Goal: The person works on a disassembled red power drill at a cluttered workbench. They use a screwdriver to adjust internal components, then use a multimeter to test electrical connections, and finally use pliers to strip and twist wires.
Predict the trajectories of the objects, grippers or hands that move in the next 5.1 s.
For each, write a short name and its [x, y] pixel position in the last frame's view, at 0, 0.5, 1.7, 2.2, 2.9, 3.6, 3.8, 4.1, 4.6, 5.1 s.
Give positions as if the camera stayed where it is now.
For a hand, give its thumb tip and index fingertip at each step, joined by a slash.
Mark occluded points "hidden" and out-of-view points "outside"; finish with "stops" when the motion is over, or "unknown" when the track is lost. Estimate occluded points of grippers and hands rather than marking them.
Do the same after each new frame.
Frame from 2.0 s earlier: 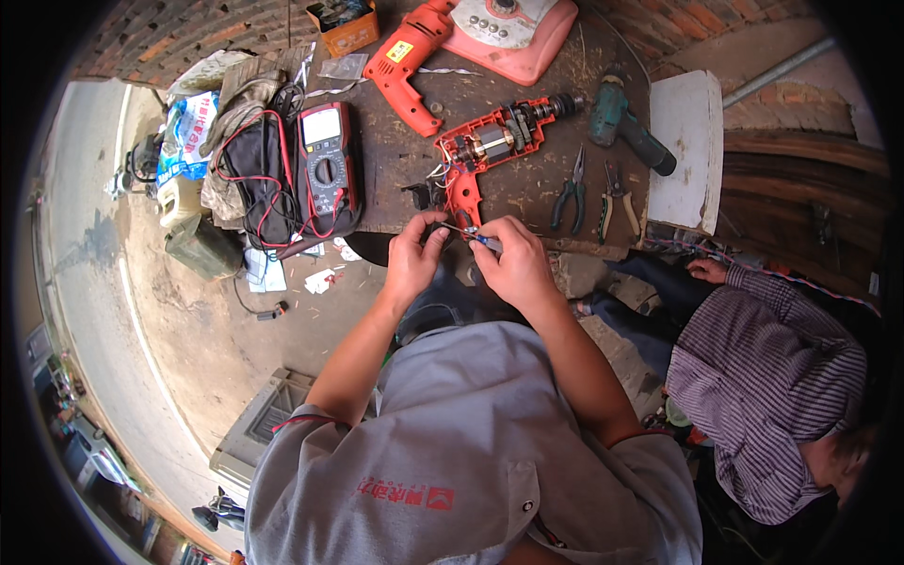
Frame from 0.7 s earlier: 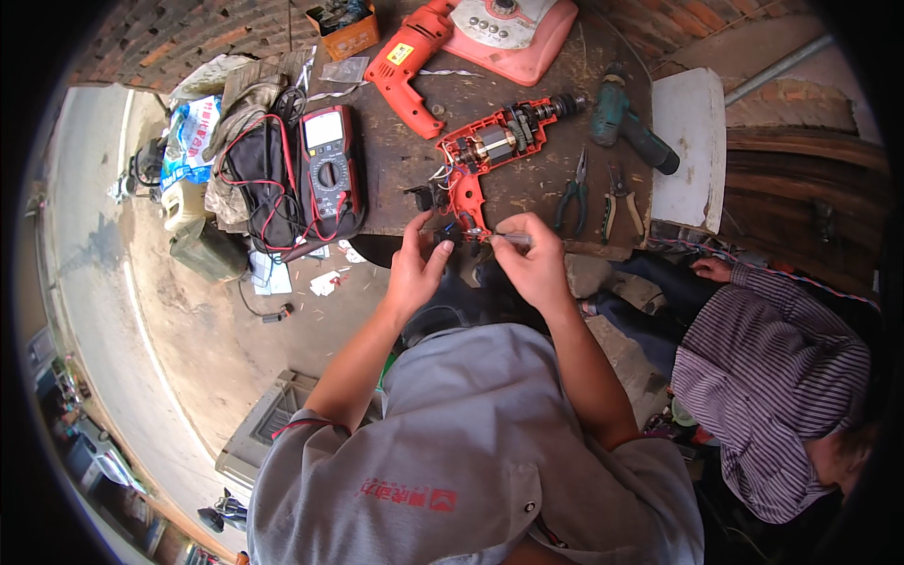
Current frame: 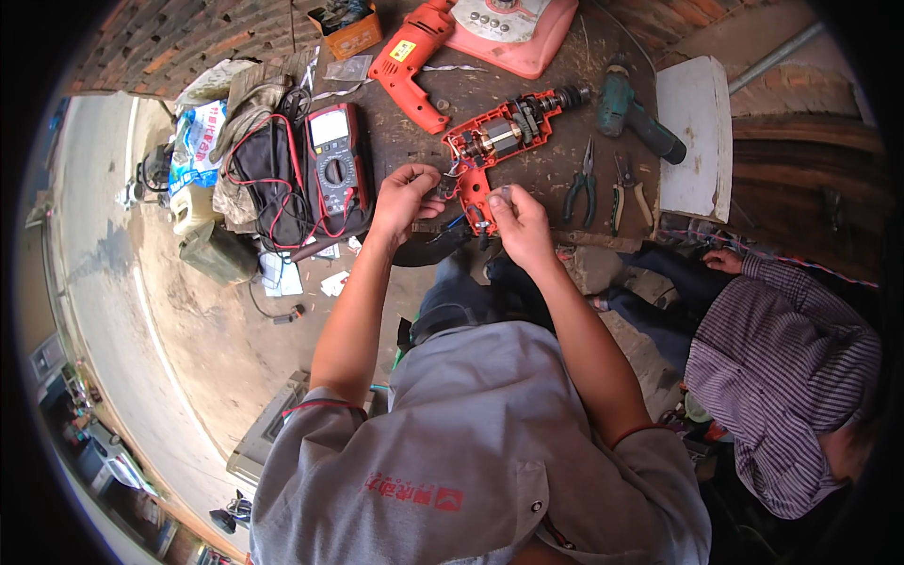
small blue clear-handled screwdriver: [500, 196] [464, 197] [481, 188] [491, 193] [564, 160] [549, 171] stops
red multimeter test probe: [294, 153] [294, 153] [294, 153] [294, 153] [263, 139] [545, 235] [525, 240] [491, 230] stops
black drill trigger switch: [444, 186] [446, 191] [460, 186] [472, 189] [472, 189] [470, 194] [438, 189] [440, 193] [443, 193] [449, 200]
left hand: [432, 175]/[435, 172] [444, 175]/[445, 180] [474, 204]/[463, 171] [430, 194]/[417, 163] [282, 153]/[278, 148] [476, 199]/[467, 175] [460, 193]/[450, 176] [458, 198]/[448, 181] [462, 198]/[450, 182] [466, 208]/[452, 192]
right hand: [487, 202]/[490, 199] [463, 198]/[465, 191] [480, 190]/[481, 182] [488, 196]/[494, 191] [538, 189]/[549, 168] [525, 218]/[525, 215] [507, 220]/[507, 204] [480, 222]/[482, 202] [474, 217]/[473, 197] [477, 215]/[476, 203]

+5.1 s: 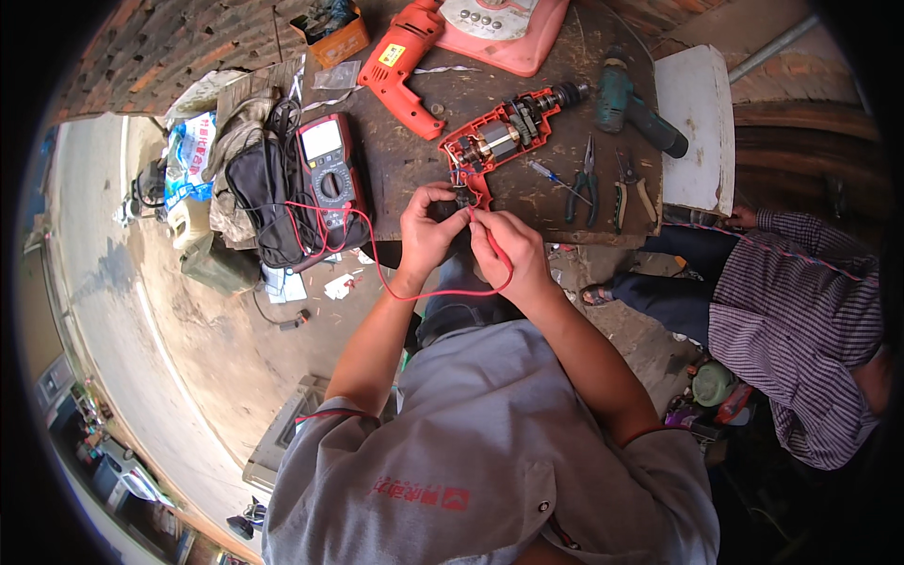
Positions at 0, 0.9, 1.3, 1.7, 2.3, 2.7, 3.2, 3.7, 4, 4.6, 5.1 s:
red multimeter test probe: [490, 237] [512, 214] [519, 186] [490, 204] [485, 244] [559, 242] [528, 222] [503, 222] [520, 228] [532, 216] [531, 227]
right hand: [479, 223]/[478, 211] [487, 212]/[487, 206] [488, 204]/[493, 204] [518, 182]/[521, 184] [464, 222]/[464, 202] [521, 211]/[520, 199] [498, 207]/[495, 192] [482, 216]/[485, 209] [492, 208]/[492, 198] [497, 205]/[499, 203] [494, 213]/[496, 205]

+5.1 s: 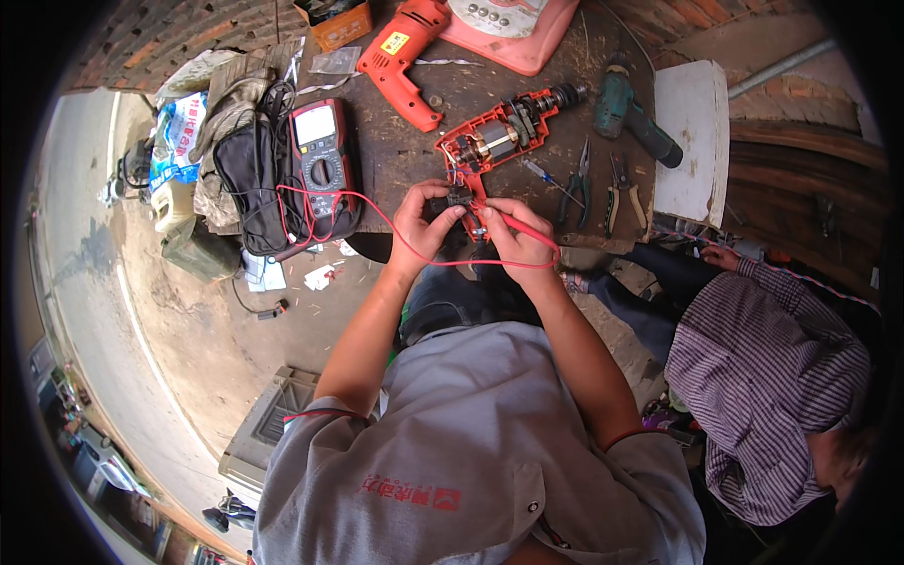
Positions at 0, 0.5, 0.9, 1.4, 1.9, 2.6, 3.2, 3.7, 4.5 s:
red multimeter test probe: [523, 227] [496, 240] [493, 245] [506, 235] [489, 238] [483, 208] [493, 229] [535, 255] [373, 111]
right hand: [487, 211]/[489, 203] [475, 223]/[478, 208] [473, 221]/[476, 205] [482, 217]/[478, 205] [512, 212]/[509, 203] [480, 213]/[489, 211] [508, 199]/[507, 206] [497, 226]/[490, 220] [407, 142]/[431, 138]

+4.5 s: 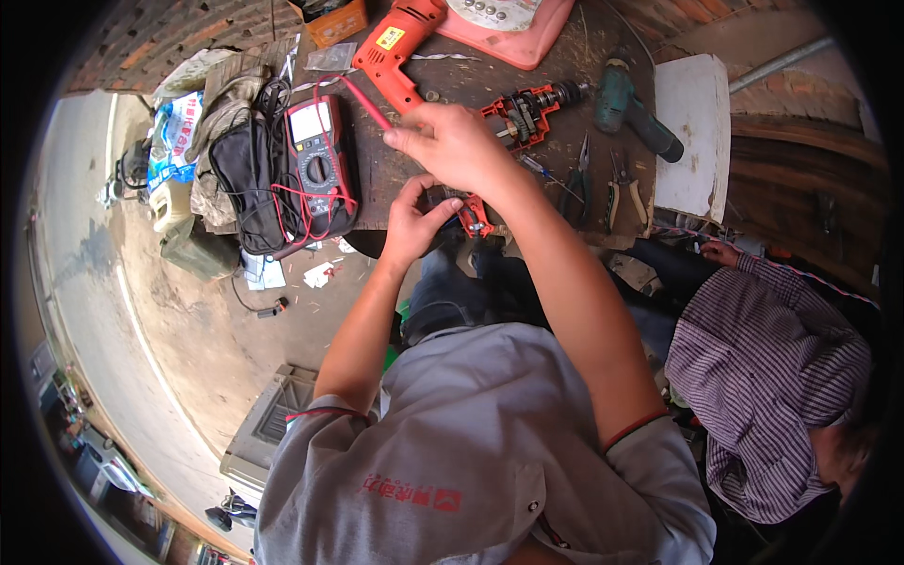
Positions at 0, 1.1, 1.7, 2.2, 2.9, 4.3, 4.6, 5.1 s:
small blue clear-handled screwdriver: [545, 172] [522, 193] [498, 197] [511, 184] [487, 194] [517, 196] [520, 202] [518, 208]
black drill trigger switch: [441, 195] [453, 202] [455, 204] [455, 206] [453, 206] [452, 201] stops
left hand: [458, 203]/[447, 181] [467, 218]/[450, 188] [468, 220]/[451, 186] [468, 220]/[452, 188] [468, 223]/[453, 188] [466, 220]/[453, 187] stops
right hand: [405, 138]/[428, 133] [507, 193]/[508, 187] [487, 200]/[492, 190] [491, 189]/[494, 189] [475, 195]/[484, 191] [495, 195]/[502, 198] stops

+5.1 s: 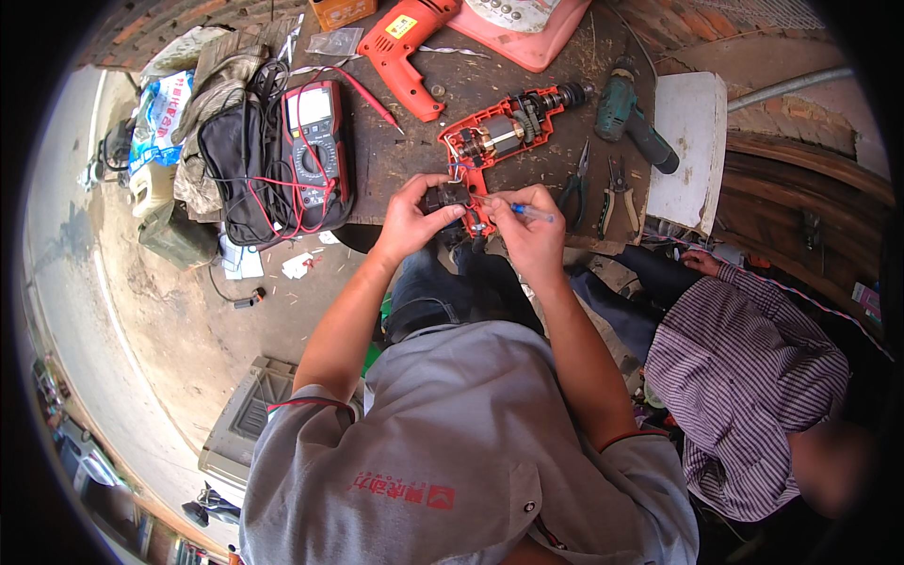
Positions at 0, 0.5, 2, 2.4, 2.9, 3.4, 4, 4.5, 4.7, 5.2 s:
small blue clear-handled screwdriver: [518, 209] [515, 214] [501, 202] [494, 208] [499, 206] [527, 210] [516, 214] [497, 227] [487, 234] [493, 227]
black drill trigger switch: [449, 195] [451, 199] [446, 200] [447, 196] [449, 195] [446, 195] [445, 195] [445, 197] [446, 197] [430, 186]
left hand: [461, 212]/[450, 182] [463, 216]/[451, 183] [470, 221]/[455, 183] [466, 220]/[453, 181] [460, 218]/[460, 186] [456, 216]/[459, 188] [458, 216]/[461, 188] [461, 216]/[462, 187] [462, 215]/[462, 184] [438, 227]/[428, 211]
right hand: [493, 200]/[501, 202] [491, 207]/[500, 207] [500, 191]/[511, 194] [502, 199]/[500, 201] [502, 199]/[489, 201] [504, 202]/[509, 207] [492, 212]/[499, 214] [477, 219]/[491, 210] [473, 224]/[483, 208] [473, 216]/[484, 207]

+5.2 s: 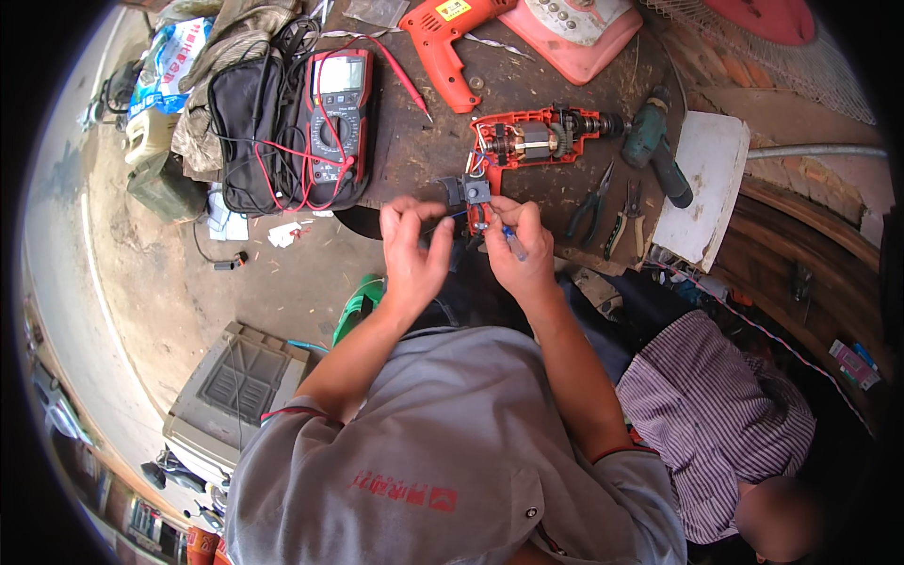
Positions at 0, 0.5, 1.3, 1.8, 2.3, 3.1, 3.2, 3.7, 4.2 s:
small blue clear-handled screwdriver: [508, 233] [503, 229] [511, 215] [510, 221] [516, 209] [522, 208] [522, 207] [525, 203] [553, 222]
left hand: [452, 223]/[443, 205] [473, 204]/[481, 209] [474, 199]/[473, 209] [475, 198]/[475, 209] [474, 195]/[478, 207] [479, 207]/[487, 215] [478, 208]/[487, 215] [473, 201]/[465, 172] [467, 203]/[464, 167]
right hand: [490, 218]/[503, 211] [484, 217]/[499, 212] [487, 207]/[499, 206] [488, 205]/[497, 207] [494, 201]/[502, 202] [498, 197]/[506, 201] [498, 197]/[505, 200] [499, 193]/[509, 200] [526, 202]/[530, 191]

